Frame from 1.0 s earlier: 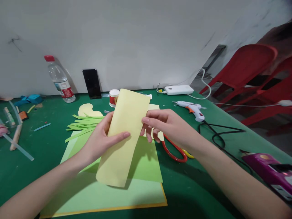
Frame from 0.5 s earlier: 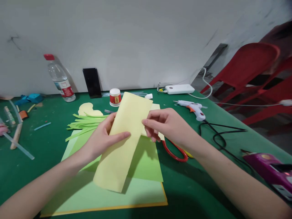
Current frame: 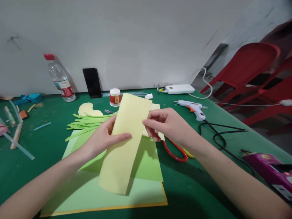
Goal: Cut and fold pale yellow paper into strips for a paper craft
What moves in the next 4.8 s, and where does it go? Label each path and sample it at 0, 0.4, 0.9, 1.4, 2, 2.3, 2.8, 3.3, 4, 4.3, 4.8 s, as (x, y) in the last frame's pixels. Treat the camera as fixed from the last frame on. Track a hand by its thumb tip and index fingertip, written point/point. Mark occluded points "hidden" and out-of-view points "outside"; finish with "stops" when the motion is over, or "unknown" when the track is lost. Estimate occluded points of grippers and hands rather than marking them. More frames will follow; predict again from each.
long folded pale yellow paper: (125, 142) (124, 147) (129, 151) (129, 153) (132, 152) (126, 158) (127, 188) (126, 174) (121, 175) (116, 173) (121, 182)
left hand: (130, 134)/(129, 119) (126, 132)/(128, 125) (131, 145)/(132, 144) (131, 151)/(133, 147) (123, 128)/(123, 134) (121, 129)/(117, 137) (136, 160)/(123, 168) (130, 152)/(123, 161) (126, 152)/(118, 162) (125, 148)/(115, 158) (127, 155)/(121, 165)
right hand: (143, 124)/(151, 131) (139, 137)/(152, 145) (153, 133)/(162, 154) (153, 134)/(163, 156) (156, 113)/(164, 134) (154, 119)/(156, 127) (135, 158)/(136, 166) (146, 143)/(147, 150) (153, 141)/(151, 147) (164, 135)/(163, 140) (147, 140)/(143, 145)

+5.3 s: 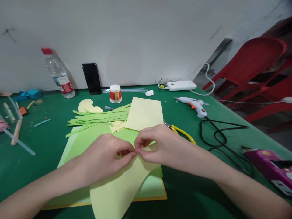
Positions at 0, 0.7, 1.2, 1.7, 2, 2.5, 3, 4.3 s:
long folded pale yellow paper: (122, 181) (114, 155) (121, 161) (124, 155) (133, 141) (147, 136) (144, 144) (129, 138)
left hand: (132, 153)/(129, 165) (119, 135)/(118, 140) (122, 140)/(128, 142) (124, 139)/(127, 143) (118, 134)/(119, 138) (110, 127)/(111, 130) (113, 124)/(112, 127) (124, 128)/(124, 137)
right hand: (141, 151)/(137, 156) (170, 111)/(172, 115) (137, 136)/(137, 142) unknown

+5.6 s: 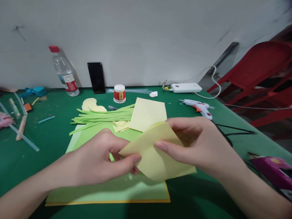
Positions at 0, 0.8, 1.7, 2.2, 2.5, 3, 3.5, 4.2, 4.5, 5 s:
long folded pale yellow paper: (155, 155) (156, 185) (150, 184) (150, 183) (153, 180) (150, 191) (148, 190) (139, 188) (131, 188) (127, 177)
left hand: (138, 159)/(139, 177) (139, 174)/(116, 191) (139, 168)/(133, 204) (139, 168)/(133, 203) (138, 162)/(132, 196) (142, 167)/(131, 176) (135, 135)/(130, 154) (137, 137)/(133, 145) (136, 140)/(135, 150) (127, 122)/(121, 131)
right hand: (152, 144)/(153, 147) (154, 164)/(157, 156) (158, 147)/(172, 153) (161, 127)/(166, 129) (155, 140)/(157, 146) (146, 159)/(150, 169) (143, 160)/(146, 169) (136, 150)/(137, 156) (137, 165)/(141, 165) (140, 171)/(140, 167)

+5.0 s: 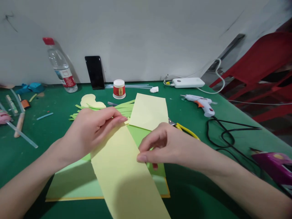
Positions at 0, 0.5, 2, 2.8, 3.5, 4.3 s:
long folded pale yellow paper: (126, 175) (128, 152) (131, 161) (145, 162) (164, 175) (142, 133)
right hand: (139, 169)/(139, 165) (140, 137)/(138, 140) (139, 144)/(143, 149) (147, 146)/(147, 154) (149, 142)/(149, 151) (155, 119)/(155, 125)

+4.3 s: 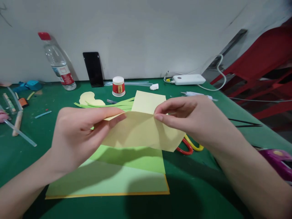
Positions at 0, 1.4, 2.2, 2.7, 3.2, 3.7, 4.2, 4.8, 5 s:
long folded pale yellow paper: (141, 131) (136, 93) (128, 147) (157, 119) (154, 141) (146, 145) (144, 143) (145, 150) (137, 165)
left hand: (115, 119)/(125, 118) (98, 95)/(95, 101) (134, 135)/(109, 143) (131, 130)/(109, 139) (131, 152)/(115, 166) (120, 172)/(129, 161) (121, 171)/(130, 161) (121, 174)/(129, 161) (121, 178)/(132, 163)
right hand: (154, 116)/(154, 123) (173, 96)/(171, 94) (154, 120)/(154, 123) (183, 91)/(182, 97) (170, 119)/(188, 117) (155, 119)/(157, 118) (136, 158)/(128, 153) (143, 136)/(139, 131) (136, 149)/(131, 143)

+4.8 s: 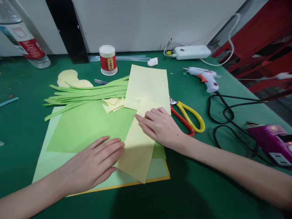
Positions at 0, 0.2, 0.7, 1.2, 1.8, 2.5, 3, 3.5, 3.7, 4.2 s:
long folded pale yellow paper: (141, 137) (134, 156) stops
left hand: (116, 168)/(124, 152) (116, 172)/(127, 154) (115, 171)/(127, 158) (115, 172)/(125, 160) (117, 171)/(124, 161) (116, 171)/(124, 159) (116, 172)/(124, 162) (115, 170)/(124, 158) (115, 169)/(124, 158) (113, 161)/(123, 157)
right hand: (139, 123)/(135, 116) (132, 139)/(126, 131) (133, 127)/(130, 125) (135, 115)/(133, 112) (129, 146)/(127, 150) (131, 123)/(128, 126) (127, 144)/(127, 149) (131, 113)/(129, 117) (133, 108)/(130, 108) (126, 136)/(125, 129)

